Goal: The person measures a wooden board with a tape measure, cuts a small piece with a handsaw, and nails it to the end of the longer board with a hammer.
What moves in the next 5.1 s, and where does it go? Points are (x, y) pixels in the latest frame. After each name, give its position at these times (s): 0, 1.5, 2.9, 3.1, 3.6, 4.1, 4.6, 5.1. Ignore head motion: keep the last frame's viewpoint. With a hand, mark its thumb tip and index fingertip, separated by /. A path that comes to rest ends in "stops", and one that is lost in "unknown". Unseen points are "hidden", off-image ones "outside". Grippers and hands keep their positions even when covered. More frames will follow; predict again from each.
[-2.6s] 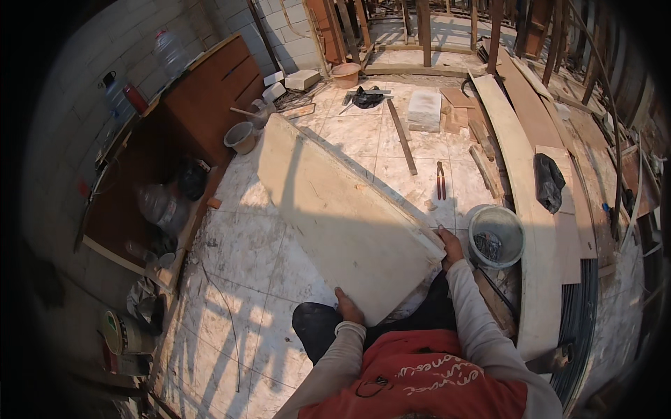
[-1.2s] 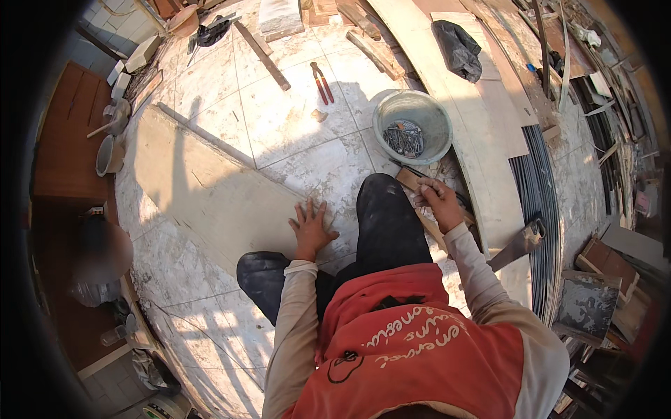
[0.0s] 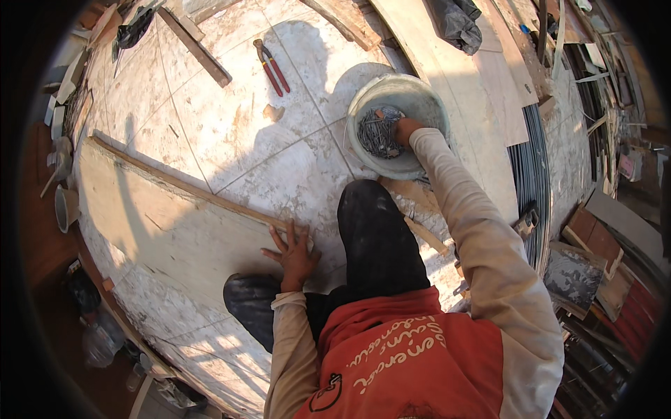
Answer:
plastic basin of nails: (397, 127) (397, 127) (397, 127) (397, 127) (394, 126) (289, 171) (355, 117) (382, 101)
small metal nail: hidden (345, 262) (278, 254) (275, 256) (253, 326) (251, 315) (255, 316) hidden
left hand: (318, 254)/(307, 229) (343, 265)/(345, 251) (286, 250)/(286, 245) (282, 251)/(283, 245) (257, 317)/(257, 312) (258, 307)/(262, 305) (259, 307)/(260, 303) (242, 315)/(241, 310)
right hand: (395, 136)/(398, 132) (352, 272)/(354, 257) (381, 278)/(380, 263) (379, 264)/(379, 248) (405, 148)/(396, 148) (328, 191)/(319, 182) (367, 143)/(365, 141) (356, 201)/(353, 184)

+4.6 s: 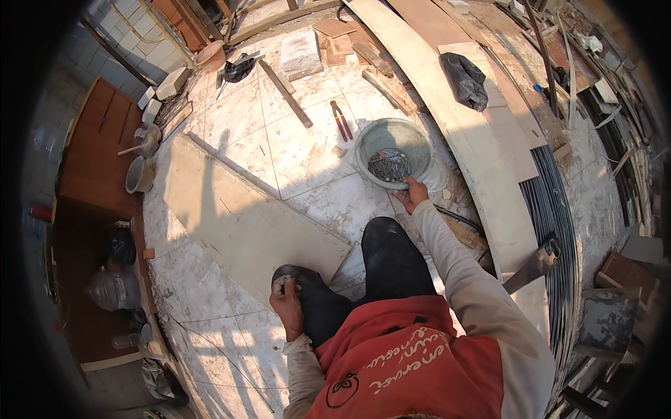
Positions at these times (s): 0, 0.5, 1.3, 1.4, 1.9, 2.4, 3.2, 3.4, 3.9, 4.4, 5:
plastic basin of nails: (393, 154) (411, 153) stops
left hand: (290, 278)/(292, 277) (271, 288)/(272, 284) (350, 380)/(354, 377) (348, 373)/(352, 371) (294, 295)/(295, 293) (303, 284)/(304, 284) (261, 374)/(260, 375) (260, 382)/(260, 383) (252, 376)/(258, 379) stops
right hand: (402, 177)/(402, 178) (391, 222)/(390, 210) (386, 219)/(381, 207) (388, 216)/(384, 205) (386, 219)/(385, 209) (390, 217)/(390, 208) (213, 276)/(195, 263) (144, 307)/(133, 296) unknown

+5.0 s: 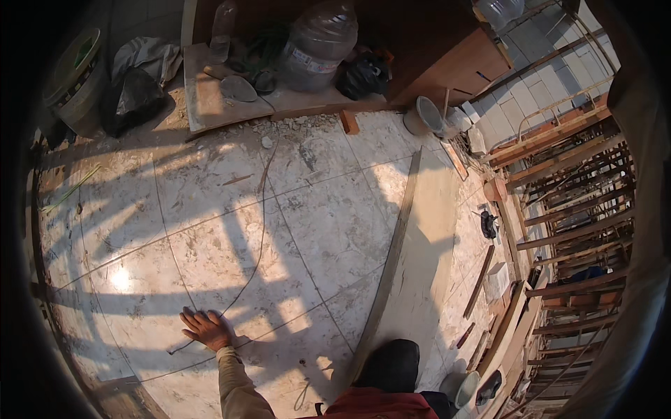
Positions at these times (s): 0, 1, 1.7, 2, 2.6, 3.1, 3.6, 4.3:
wooden-handled hammer: hidden (438, 404) (426, 396) (426, 393) (427, 392) (427, 400) (420, 416) (407, 393)
left hand: (207, 312)/(199, 316) (421, 368)/(419, 365) (414, 367)/(410, 363) (411, 368)/(408, 364) (408, 371)/(408, 367) (411, 367)/(411, 365) (415, 361)/(412, 354) (415, 363)/(412, 358)

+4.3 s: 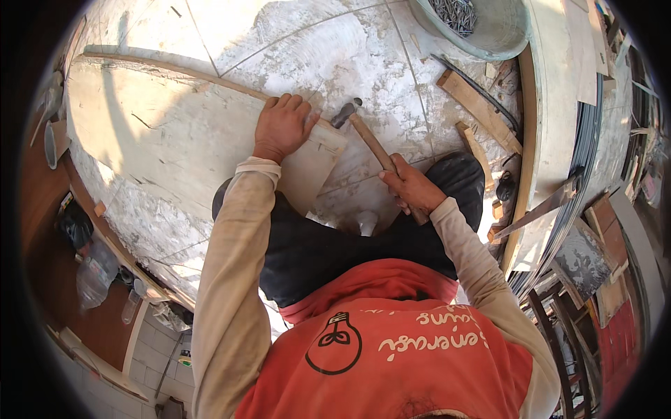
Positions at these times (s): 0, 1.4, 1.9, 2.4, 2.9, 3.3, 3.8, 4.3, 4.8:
wooden-handled hammer: (377, 152) (376, 150) (360, 186) (349, 251) (358, 171) (352, 192) (366, 160) (379, 227) (392, 158)
right hand: (381, 176)/(387, 174) (383, 178)/(389, 169) (394, 200)/(397, 190) (379, 221)/(383, 208) (389, 175)/(395, 170) (389, 192)/(391, 183) (396, 171)/(400, 165) (380, 195)/(383, 184) (402, 181)/(408, 171)

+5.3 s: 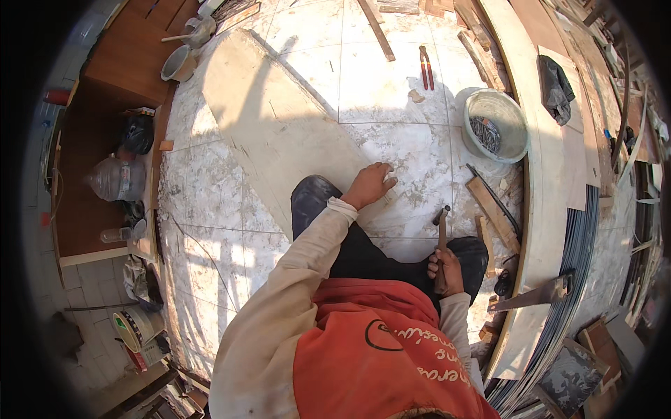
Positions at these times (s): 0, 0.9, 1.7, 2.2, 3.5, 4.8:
plywood board with edge strip: (278, 128) (296, 144) (315, 117) (318, 114) (326, 109) (326, 109)
wooden-handled hammer: (442, 243) (447, 238) (443, 239) (441, 239) (431, 239) (425, 241)
left hand: (395, 180)/(389, 174) (295, 249)/(311, 246) (367, 209)/(375, 209) (331, 189)/(334, 185) (380, 171)/(380, 172) (396, 159)/(393, 141)
right hand: (437, 250)/(437, 249) (444, 237)/(441, 240) (442, 240)/(440, 242) (440, 243)/(440, 243) (425, 254)/(437, 242) (495, 142)/(496, 143)

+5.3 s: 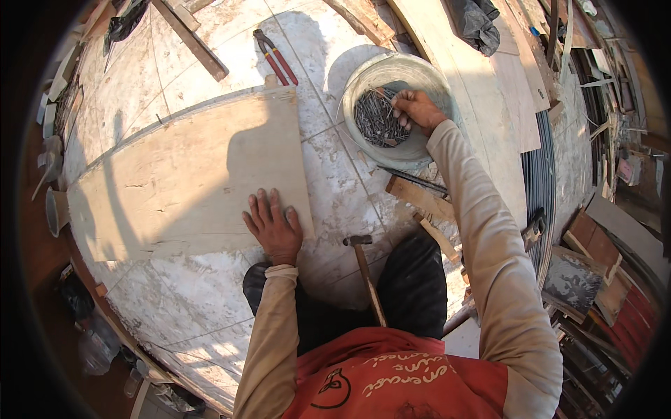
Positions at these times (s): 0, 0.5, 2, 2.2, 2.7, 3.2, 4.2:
wooden-handled hammer: (367, 275) (367, 275) (364, 270) (372, 275) (343, 276) (343, 270) (353, 275)
small metal nail: (386, 97) (402, 106) (288, 235) (283, 222) (290, 221) (297, 225) hidden
right hand: (394, 103)/(393, 107) (403, 109)/(402, 113) (358, 286)/(361, 247) (366, 281)/(373, 246) (358, 303)/(363, 285) (349, 293)/(358, 278) (390, 285)/(387, 274)

